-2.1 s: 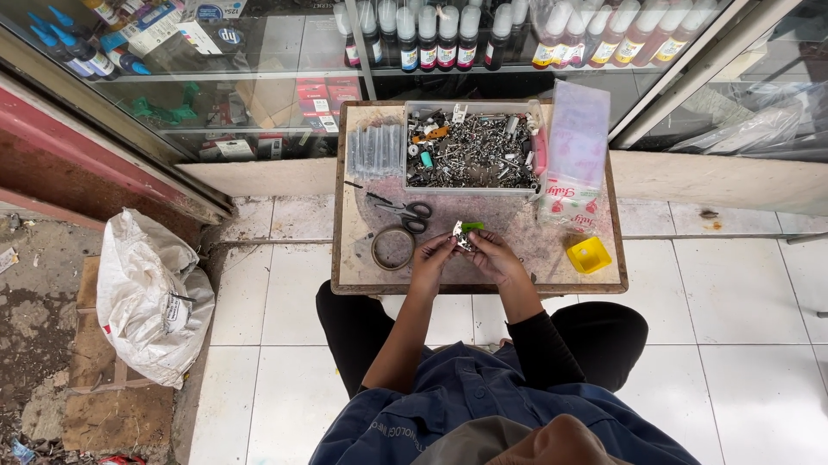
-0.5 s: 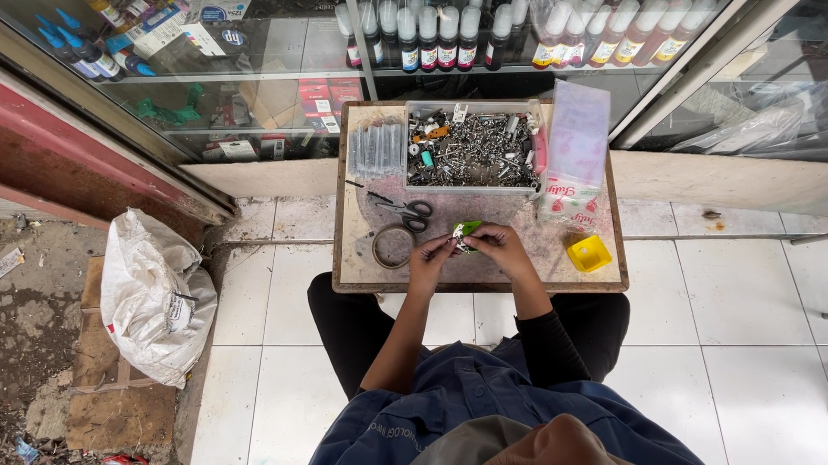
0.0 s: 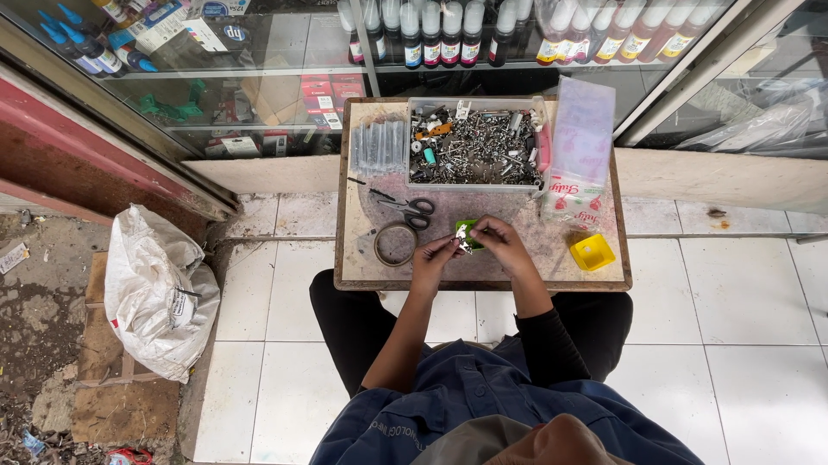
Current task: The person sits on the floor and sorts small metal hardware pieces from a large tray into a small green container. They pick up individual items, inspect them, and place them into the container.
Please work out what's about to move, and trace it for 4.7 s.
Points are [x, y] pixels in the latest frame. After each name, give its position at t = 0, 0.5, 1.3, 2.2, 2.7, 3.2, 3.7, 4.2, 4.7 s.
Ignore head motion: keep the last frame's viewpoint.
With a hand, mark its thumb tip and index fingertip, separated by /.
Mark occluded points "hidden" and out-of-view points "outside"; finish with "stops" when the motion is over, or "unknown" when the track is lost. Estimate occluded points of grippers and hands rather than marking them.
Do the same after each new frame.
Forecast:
shiny metal magnet bracket with clinging screws: [462, 238] [453, 234] [449, 231] [447, 230] [447, 229] [450, 229] [459, 232] stops
left hand: [459, 240]/[457, 232] [448, 237]/[446, 231] [447, 235]/[444, 229] [444, 233]/[441, 227] [446, 233]/[443, 227] [447, 233]/[445, 226] [455, 234]/[451, 228] stops
right hand: [468, 233]/[473, 233] [463, 238]/[464, 228] [457, 238]/[455, 237] [470, 229]/[469, 224] [459, 236]/[460, 237] [455, 239]/[459, 234] [477, 226]/[476, 226] [464, 243]/[468, 237] [472, 228]/[468, 223]

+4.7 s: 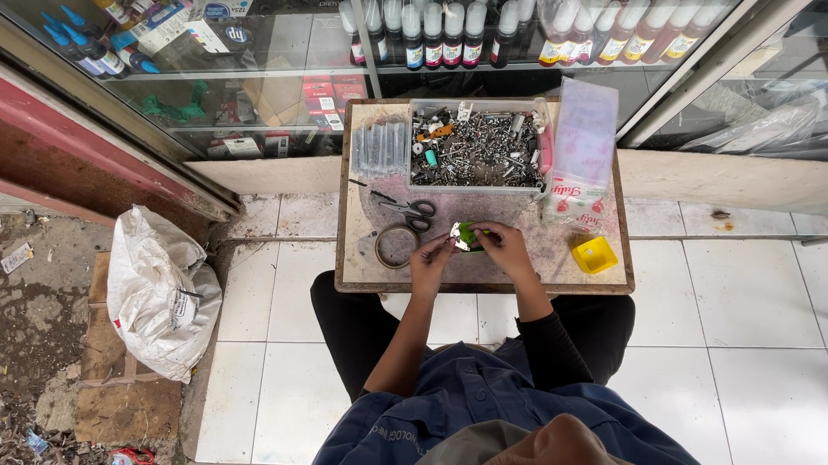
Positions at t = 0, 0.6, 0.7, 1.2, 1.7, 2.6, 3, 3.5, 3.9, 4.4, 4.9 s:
shiny metal magnet bracket with clinging screws: [458, 236] [455, 236] [455, 235] [451, 233] [451, 234] [451, 234] [454, 229] [458, 224] [514, 136] [490, 122] [488, 117]
right hand: [472, 230]/[468, 225] [456, 239]/[459, 224] [458, 236]/[459, 226] [456, 231]/[459, 229] [457, 228]/[464, 233] [499, 190]/[499, 192] [467, 224]/[465, 216] [465, 222]/[467, 219] [507, 136]/[511, 133] [488, 125]/[488, 125] [489, 125]/[488, 126]

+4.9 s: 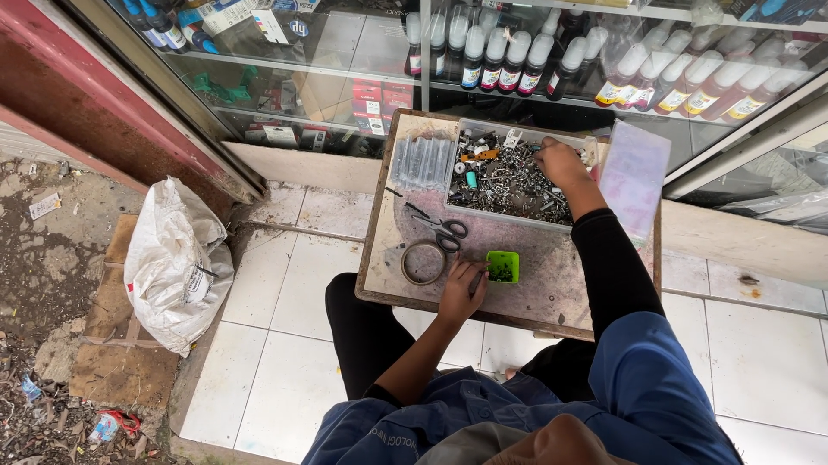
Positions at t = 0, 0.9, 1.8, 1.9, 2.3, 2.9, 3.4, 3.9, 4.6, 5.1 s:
shiny metal magnet bracket with clinging screws: [537, 154] [537, 159] [556, 166] [557, 169] [549, 178] [552, 191] [567, 182] [540, 221] [519, 280] [507, 282]
left hand: [486, 271]/[492, 262] [486, 270]/[491, 262] [486, 274]/[492, 265] [493, 261]/[501, 254] [554, 185]/[544, 196] [551, 193]/[544, 194] [530, 186]/[514, 168] [538, 228]/[531, 218] [515, 281]/[518, 276] [505, 283]/[508, 277]
right hand: [537, 162]/[535, 163] [535, 162]/[534, 159] [555, 169]/[555, 163] [557, 170]/[560, 161] [550, 176]/[555, 171] [557, 177]/[563, 175] [567, 180]/[568, 177] [549, 222]/[552, 217] [533, 278]/[533, 271] [531, 271]/[530, 264]

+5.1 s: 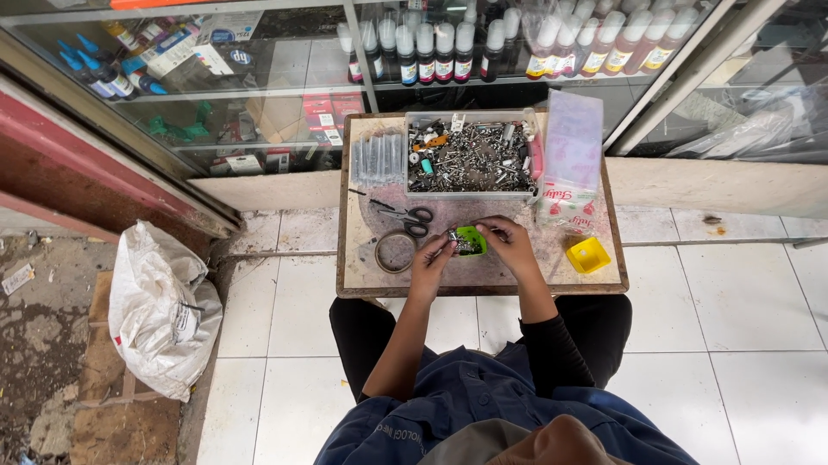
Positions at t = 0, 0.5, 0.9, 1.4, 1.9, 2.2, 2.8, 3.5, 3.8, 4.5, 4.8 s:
shiny metal magnet bracket with clinging screws: [457, 240] [450, 242] [450, 242] [450, 242] [449, 243] [447, 245] [447, 247] [449, 251] stops
left hand: [455, 242]/[457, 236] [452, 245]/[452, 237] [450, 245]/[447, 230] [451, 247]/[447, 234] [448, 247]/[444, 236] [447, 247]/[443, 234] [448, 252]/[445, 239] [448, 254]/[446, 240] [451, 253]/[448, 240] [443, 254]/[437, 241] [446, 255]/[441, 245]
right hand: [477, 225]/[475, 220] [467, 227]/[468, 228] [460, 237]/[459, 229] [460, 238]/[459, 236] [462, 236]/[460, 234] [482, 207]/[486, 181] [453, 245]/[452, 237] [448, 249]/[450, 243] [452, 244]/[450, 243] [485, 231]/[481, 226] [470, 245]/[466, 238]

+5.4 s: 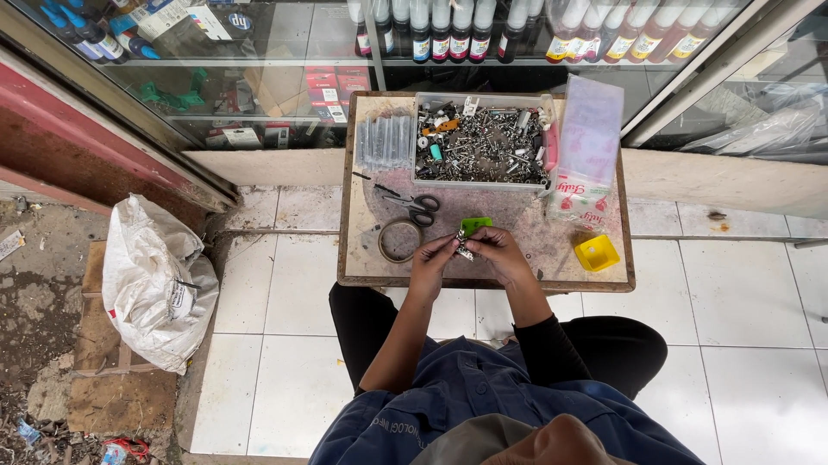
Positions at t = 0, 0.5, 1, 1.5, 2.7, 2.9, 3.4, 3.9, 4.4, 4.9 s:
shiny metal magnet bracket with clinging screws: [462, 245] [458, 241] [459, 241] [440, 235] [466, 242] [464, 240] [463, 238] [470, 244] stops
left hand: [457, 241]/[457, 232] [454, 239]/[452, 230] [456, 239]/[453, 231] [435, 233]/[432, 225] [466, 244]/[463, 233] [463, 242]/[460, 231] [463, 241]/[460, 229] [468, 246]/[466, 235] stops
right hand: [462, 241]/[469, 240] [464, 244]/[464, 237] [466, 241]/[466, 239] [481, 227]/[481, 219] [469, 230]/[474, 220] [487, 224]/[485, 216] [468, 237]/[469, 230] [474, 238]/[471, 235] [467, 241]/[468, 236] [472, 237]/[472, 235]

